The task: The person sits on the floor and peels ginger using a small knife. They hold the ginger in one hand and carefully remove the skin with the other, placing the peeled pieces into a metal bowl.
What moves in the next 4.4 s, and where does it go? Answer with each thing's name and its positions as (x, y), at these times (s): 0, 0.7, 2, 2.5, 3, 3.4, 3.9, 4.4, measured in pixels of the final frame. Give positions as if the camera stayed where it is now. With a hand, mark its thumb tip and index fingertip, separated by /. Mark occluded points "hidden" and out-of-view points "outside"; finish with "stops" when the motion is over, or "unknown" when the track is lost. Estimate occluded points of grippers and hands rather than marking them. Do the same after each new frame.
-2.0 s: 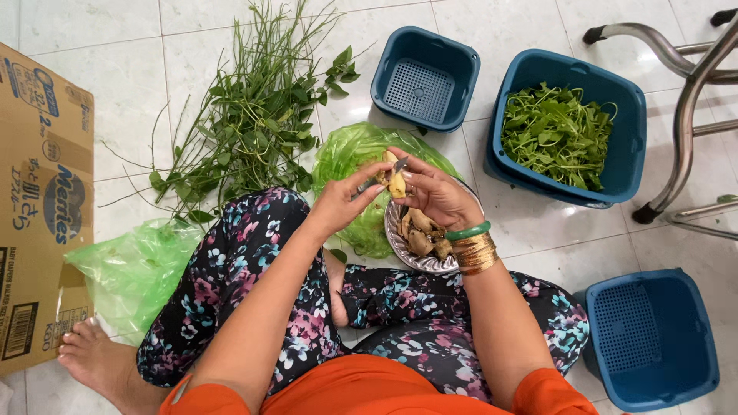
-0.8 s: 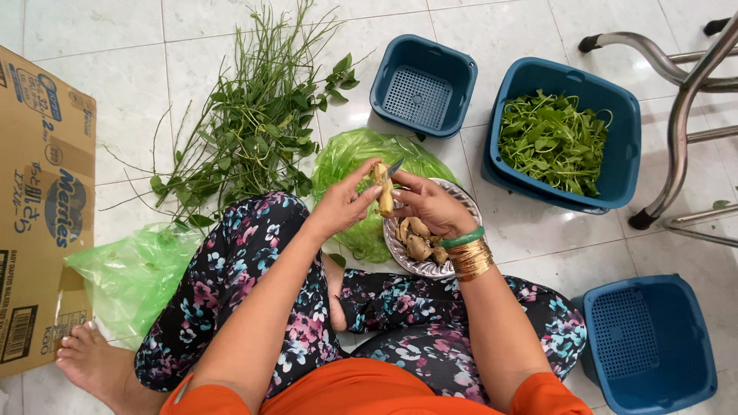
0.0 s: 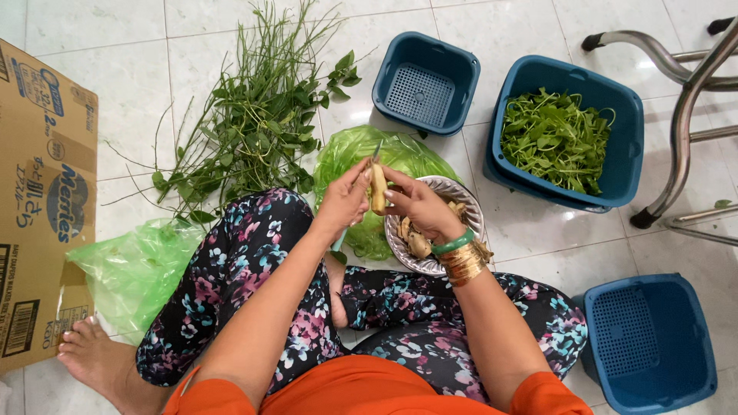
partly peeled ginger piece: (378, 188) (380, 184) (400, 172) (405, 167) (404, 169) (402, 165) (396, 176) (403, 177)
small knife with teal handle: (357, 194) (364, 198) (366, 185) (386, 200) (381, 199) (376, 194) (368, 180) (380, 190)
left hand: (370, 174)/(374, 155) (369, 179)/(370, 163) (376, 184)/(370, 151) (400, 207)/(406, 166) (395, 206)/(402, 179) (386, 196)/(390, 174) (373, 178)/(374, 153) (389, 198)/(395, 169)
right hand: (382, 194)/(377, 165) (384, 195)/(378, 169) (406, 172)/(396, 149) (409, 166)/(411, 139) (407, 170)/(407, 147) (406, 168)/(414, 143) (400, 174)/(397, 149) (405, 173)/(400, 152)

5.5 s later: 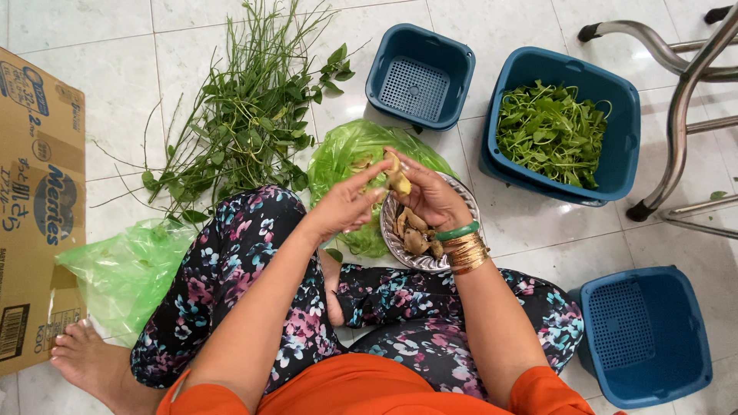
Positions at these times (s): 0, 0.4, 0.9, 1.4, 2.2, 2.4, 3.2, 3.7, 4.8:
left hand: (387, 187)/(391, 157) (384, 183)/(392, 159) (385, 189)/(388, 153) (382, 187)/(389, 160) (378, 186)/(370, 151) (378, 187)/(377, 153) (373, 173)/(372, 148) (383, 192)/(389, 158) (378, 188)/(382, 170)
right hand: (402, 171)/(391, 154) (399, 166)/(389, 154) (397, 174)/(388, 149) (396, 178)/(386, 151) (393, 183)/(381, 160) (390, 186)/(378, 164) (392, 179)/(382, 149) (401, 177)/(397, 145) (396, 179)/(391, 147)

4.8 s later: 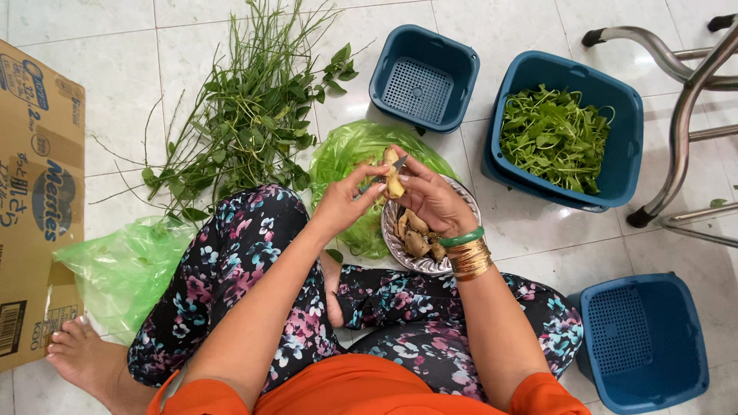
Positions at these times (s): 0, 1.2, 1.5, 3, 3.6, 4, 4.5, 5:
small knife with teal handle: (370, 183) (345, 200) (365, 186) (371, 186) (372, 186) (370, 193) (363, 195) (360, 202)
left hand: (381, 190)/(385, 171) (362, 165)/(365, 147) (378, 184)/(368, 149) (378, 185)/(377, 161) (382, 182)/(382, 156) (378, 174)/(377, 156) (374, 174)/(375, 161) (374, 174)/(386, 178)
right hand: (399, 181)/(394, 148) (396, 190)/(384, 154) (396, 192)/(387, 161) (389, 193)/(381, 178) (396, 183)/(387, 164) (392, 179)/(386, 160) (390, 186)/(392, 142) (382, 200)/(374, 159)

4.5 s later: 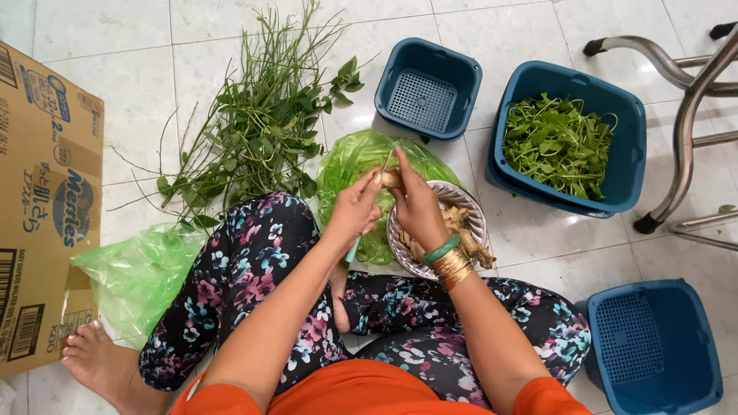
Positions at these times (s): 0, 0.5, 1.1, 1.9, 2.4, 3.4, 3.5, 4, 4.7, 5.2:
partly peeled ginger piece: (391, 180) (392, 192) (382, 192) (403, 196) (402, 186) (402, 187) (401, 187) (400, 188) stops
small knife with teal handle: (369, 202) (365, 208) (367, 194) (346, 209) (374, 195) (380, 194) (376, 193) (383, 200) (376, 198) (374, 192)
left hand: (379, 182)/(380, 169) (379, 181)/(391, 185) (377, 192)/(379, 179) (363, 183)/(354, 170) (384, 193)/(384, 166) (391, 201)/(396, 187) (389, 193)/(394, 181) (395, 203)/(396, 166) (388, 202)/(395, 184) (385, 192)/(392, 174)
right hand: (395, 193)/(397, 150) (387, 206)/(379, 166) (381, 202)/(379, 178) (403, 193)/(380, 171) (403, 180)/(407, 156) (405, 194)/(399, 161) (407, 195)/(398, 163) (407, 194)/(398, 165) (404, 195)/(391, 167) (403, 197)/(389, 173)

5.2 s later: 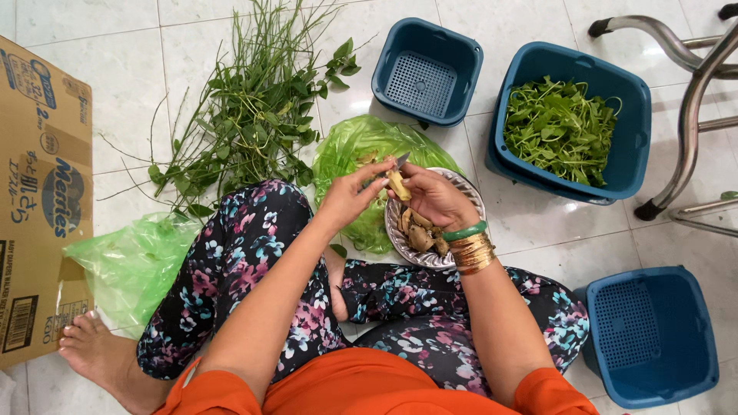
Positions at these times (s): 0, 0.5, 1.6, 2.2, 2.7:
small knife with teal handle: (372, 181) (369, 179) (372, 181) (376, 183) (359, 195)
left hand: (384, 181)/(391, 162) (383, 175)/(389, 152) (387, 180)/(387, 152) (389, 176)/(386, 154) (366, 160)/(376, 155)

